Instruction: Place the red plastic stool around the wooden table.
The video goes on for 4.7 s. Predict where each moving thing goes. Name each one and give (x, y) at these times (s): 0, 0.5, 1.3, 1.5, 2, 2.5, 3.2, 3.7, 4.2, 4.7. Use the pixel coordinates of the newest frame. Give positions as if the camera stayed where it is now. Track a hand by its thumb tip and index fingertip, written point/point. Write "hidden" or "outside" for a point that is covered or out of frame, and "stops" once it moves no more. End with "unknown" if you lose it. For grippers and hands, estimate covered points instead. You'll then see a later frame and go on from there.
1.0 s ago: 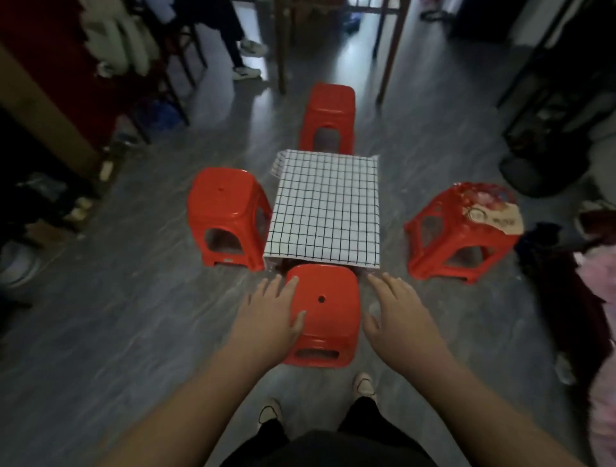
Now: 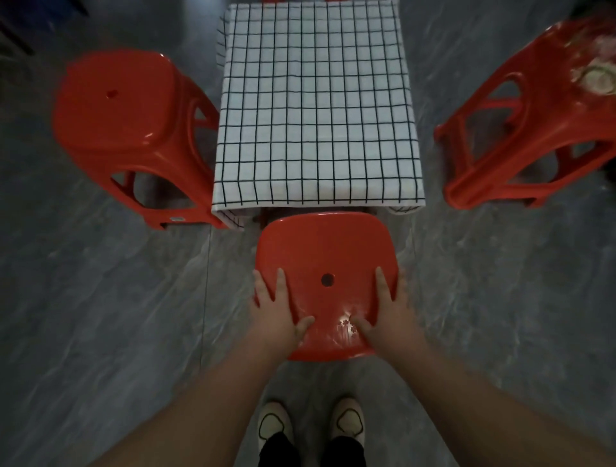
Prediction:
red plastic stool: (327, 285) (325, 316) (329, 410) (329, 425) (314, 400) stops
left hand: (311, 314)/(277, 266) (303, 361)/(272, 303) outside/(271, 435) outside/(269, 457) outside unknown
right hand: (351, 315)/(381, 264) (348, 360)/(381, 306) outside/(395, 443) outside/(398, 466) outside unknown

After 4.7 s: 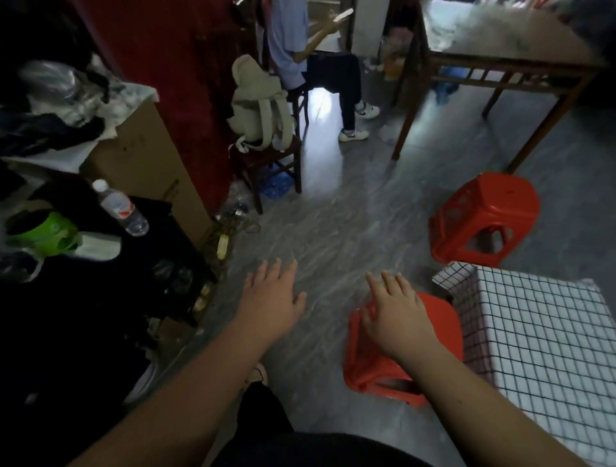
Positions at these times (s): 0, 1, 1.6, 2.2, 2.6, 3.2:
red plastic stool: (402, 347) (402, 347) (402, 347) (407, 347) (392, 339) (358, 330)
left hand: (304, 288)/(292, 254) (438, 209)/(455, 195) (445, 268)/(466, 267) (398, 314)/(426, 303) (383, 305)/(410, 296) (349, 297)/(377, 288)
right hand: (363, 310)/(371, 271) (455, 247)/(491, 246) (439, 297)/(464, 315) (401, 334)/(427, 355) (386, 326)/(411, 346) (350, 317)/(371, 336)

